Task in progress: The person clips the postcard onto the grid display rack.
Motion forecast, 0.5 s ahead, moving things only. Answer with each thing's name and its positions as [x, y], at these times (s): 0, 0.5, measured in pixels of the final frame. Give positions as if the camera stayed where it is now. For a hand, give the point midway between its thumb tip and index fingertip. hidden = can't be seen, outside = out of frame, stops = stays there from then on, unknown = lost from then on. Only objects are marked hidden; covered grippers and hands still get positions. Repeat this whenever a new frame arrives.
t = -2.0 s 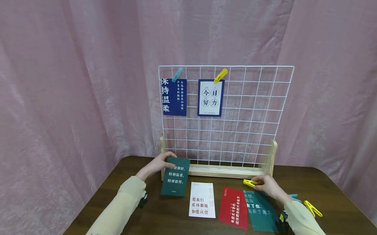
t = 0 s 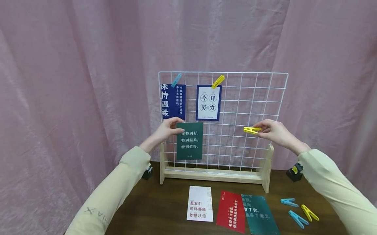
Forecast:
dark green postcard with three lines of white text: [190, 141] [197, 132]
yellow clothespin: [252, 131] [252, 120]
left hand: [183, 127] [190, 119]
right hand: [253, 131] [254, 121]

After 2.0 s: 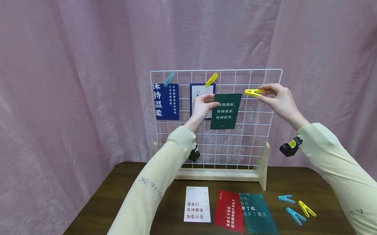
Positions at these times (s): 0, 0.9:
dark green postcard with three lines of white text: [226, 112] [231, 103]
yellow clothespin: [254, 93] [250, 84]
left hand: [216, 100] [220, 93]
right hand: [256, 93] [252, 84]

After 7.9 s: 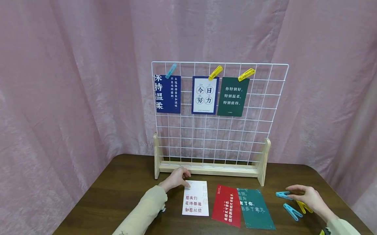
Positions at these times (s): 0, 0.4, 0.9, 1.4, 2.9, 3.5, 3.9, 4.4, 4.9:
white postcard with red text: [196, 198] [195, 198] [195, 198] [196, 198] [194, 174] [186, 170] [180, 164] [176, 156] [174, 150]
blue clothespin: [285, 195] [284, 195] [283, 194] [281, 191] [270, 180] [255, 172] [247, 166] [233, 154] [219, 144]
left hand: [188, 181] [188, 182] [187, 184] [186, 184] [186, 158] [178, 155] [171, 149] [166, 142] [164, 135]
right hand: [284, 192] [284, 194] [282, 194] [281, 191] [269, 180] [256, 173] [248, 166] [235, 154] [220, 145]

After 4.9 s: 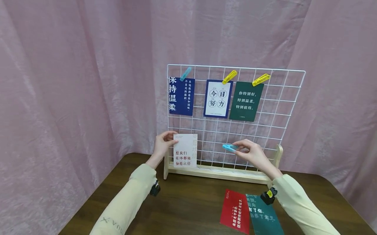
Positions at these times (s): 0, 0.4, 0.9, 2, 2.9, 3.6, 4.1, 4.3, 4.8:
white postcard with red text: [185, 151] [181, 146] [180, 145] [180, 143] stops
blue clothespin: [230, 148] [214, 142] [199, 136] [193, 128] [186, 127] stops
left hand: [176, 136] [172, 132] [173, 131] [171, 129] [170, 129] stops
right hand: [231, 149] [215, 142] [200, 137] [193, 126] [187, 126] [186, 125] [184, 125] [184, 124] [190, 126]

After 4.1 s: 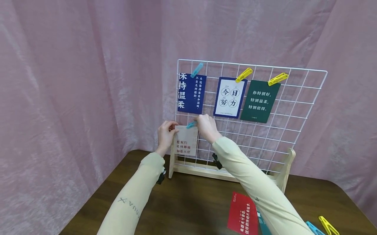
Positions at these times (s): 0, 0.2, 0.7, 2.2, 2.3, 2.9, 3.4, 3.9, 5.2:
left hand: [177, 127] [177, 127] [175, 126] [212, 152] [217, 156] [232, 178] [235, 192] [234, 196] [233, 199]
right hand: [193, 123] [192, 123] [199, 125] [253, 155] [255, 157] [267, 172] [279, 179] [296, 191] unknown

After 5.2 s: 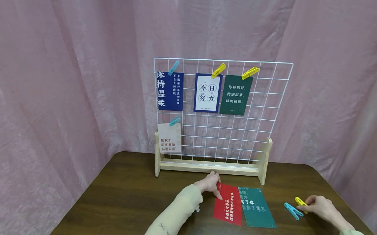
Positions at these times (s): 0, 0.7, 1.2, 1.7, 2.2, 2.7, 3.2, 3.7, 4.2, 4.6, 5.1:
red postcard: [228, 204] [227, 195] [222, 184] [219, 175] [215, 167] [209, 160] [206, 160] [203, 157] [206, 151] [200, 147] [204, 144]
yellow clothespin: hidden [300, 196] [298, 188] [295, 180] [295, 177] [289, 169] [279, 163] [268, 159] [256, 156] [249, 155] [235, 147]
left hand: [219, 190] [218, 180] [216, 170] [212, 162] [208, 159] [203, 154] [198, 153] [197, 147] [197, 145] [193, 142] [194, 137]

